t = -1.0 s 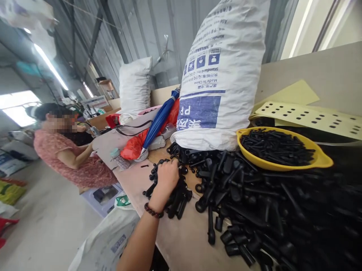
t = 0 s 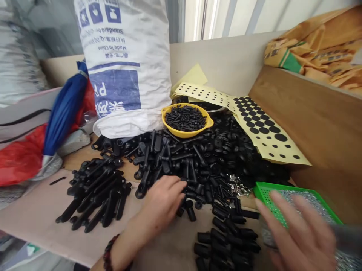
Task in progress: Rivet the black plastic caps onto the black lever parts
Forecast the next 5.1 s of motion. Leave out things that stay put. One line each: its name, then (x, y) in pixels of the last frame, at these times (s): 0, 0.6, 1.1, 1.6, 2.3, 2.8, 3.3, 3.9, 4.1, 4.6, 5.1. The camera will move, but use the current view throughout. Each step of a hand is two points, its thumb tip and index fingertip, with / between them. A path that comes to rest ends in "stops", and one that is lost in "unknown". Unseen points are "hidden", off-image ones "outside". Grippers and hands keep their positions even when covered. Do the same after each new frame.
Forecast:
small metal pin: hidden hidden hidden hidden hidden hidden hidden hidden hidden (242, 180) (258, 178)
left hand: (179, 191)/(185, 186) (196, 199)/(203, 199) (198, 199)/(203, 201) (200, 201)/(204, 202) (218, 208)/(221, 210) (229, 201)/(227, 205) (226, 198)/(224, 202) (220, 196)/(219, 199) (225, 198)/(221, 201) (225, 201)/(225, 203) (246, 181)/(245, 182)
right hand: (272, 237)/(247, 209) (254, 207)/(236, 195) (251, 203)/(238, 199) (261, 213)/(241, 204) (255, 208)/(238, 202) (252, 210)/(237, 200) (251, 211)/(238, 202) (241, 208)/(233, 204) (240, 208)/(233, 204) (250, 186)/(245, 186) (261, 181)/(260, 179)

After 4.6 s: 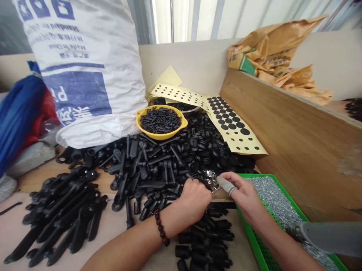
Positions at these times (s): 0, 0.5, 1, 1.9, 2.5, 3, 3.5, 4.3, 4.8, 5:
small metal pin: (215, 178) (227, 174) (215, 183) (225, 191) (213, 195) (214, 196) (216, 196) (214, 205) (212, 211) (212, 211)
round black plastic cap: hidden hidden hidden hidden hidden hidden (207, 188) (205, 208) (201, 213) (200, 212)
left hand: (203, 200)/(204, 201) (218, 177)/(218, 179) (220, 191)/(216, 193) (212, 193)/(209, 194) (209, 200)/(213, 210) (194, 170)/(198, 171) (207, 185)/(209, 179) (201, 197)/(203, 196) (202, 194)/(205, 206) (200, 193)/(201, 200)
right hand: (221, 182)/(218, 182) (228, 177)/(228, 174) (221, 190)/(216, 182) (241, 193)/(234, 193) (224, 202)/(219, 210) (224, 202)/(216, 208) (232, 202)/(219, 201) (231, 219)/(223, 218) (237, 223)/(221, 223) (235, 224)/(219, 225)

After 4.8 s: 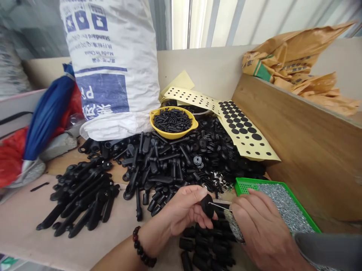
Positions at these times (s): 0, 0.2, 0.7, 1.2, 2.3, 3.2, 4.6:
small metal pin: (218, 205) (217, 205) (214, 212) (213, 205) (218, 221) (214, 235) outside
round black plastic cap: (207, 205) (206, 204) (204, 207) (207, 207) (219, 219) (213, 237) outside
left hand: (209, 188)/(211, 201) (207, 187)/(208, 196) (209, 190)/(207, 204) (216, 208)/(213, 205) (224, 223)/(223, 208) (218, 240)/(218, 226) outside
right hand: (242, 219)/(226, 216) (240, 219)/(225, 218) (238, 222)/(220, 219) (224, 215)/(216, 222) (231, 231)/(217, 224) (233, 249)/(215, 241) outside

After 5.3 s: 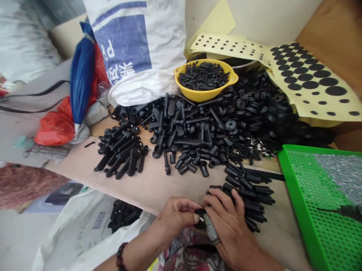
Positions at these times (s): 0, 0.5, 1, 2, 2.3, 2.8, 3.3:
small metal pin: hidden hidden hidden (273, 176) (269, 168) (266, 172) hidden
round black plastic cap: (201, 217) (207, 207) (254, 199) (287, 182) (284, 175) (276, 180) (275, 181)
black plastic cylindrical sleeve: hidden hidden hidden (240, 160) (246, 165) (255, 171) (264, 178)
left hand: (204, 219)/(204, 211) (214, 211)/(208, 205) (242, 186)/(241, 184) (235, 163)/(244, 162) (245, 156)/(251, 165) (256, 157)/(260, 170) (270, 168)/(276, 174)
right hand: (208, 225)/(201, 212) (223, 223)/(209, 214) (270, 208)/(259, 207) (291, 183)/(273, 181) (280, 180)/(269, 171) (284, 185)/(265, 174) (269, 182)/(262, 185)

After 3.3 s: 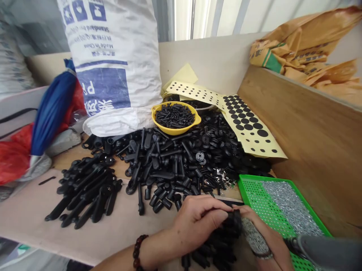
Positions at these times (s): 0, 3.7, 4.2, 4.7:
black plastic lever: (140, 199) (140, 199) (143, 213) (219, 228)
round black plastic cap: (237, 222) hidden hidden (231, 204)
black plastic cylindrical sleeve: (228, 219) hidden hidden (216, 195)
left hand: (229, 213)/(236, 216) outside/(192, 254) (135, 215)/(145, 214) (228, 237)/(227, 229)

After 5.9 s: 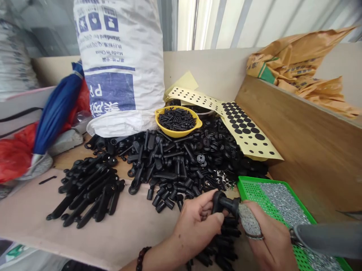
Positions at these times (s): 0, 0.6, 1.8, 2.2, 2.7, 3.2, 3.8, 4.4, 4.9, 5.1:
grey electric screwdriver: (331, 240) (331, 240) (331, 240) (331, 240) outside outside (340, 169) (329, 172) (355, 177) outside
black plastic lever: (217, 206) (220, 209) (210, 216) (226, 235) (242, 212) (246, 193) stops
round black plastic cap: (236, 207) (239, 206) (226, 210) hidden hidden hidden hidden hidden hidden hidden
left hand: (225, 218)/(231, 206) (225, 224)/(225, 191) (215, 224)/(226, 210) (231, 248)/(245, 230) (246, 212)/(245, 210) (250, 193)/(251, 195) (254, 195)/(252, 200) stops
right hand: (242, 216)/(238, 226) (234, 204)/(239, 226) (233, 223)/(229, 229) (243, 249)/(235, 235) unknown

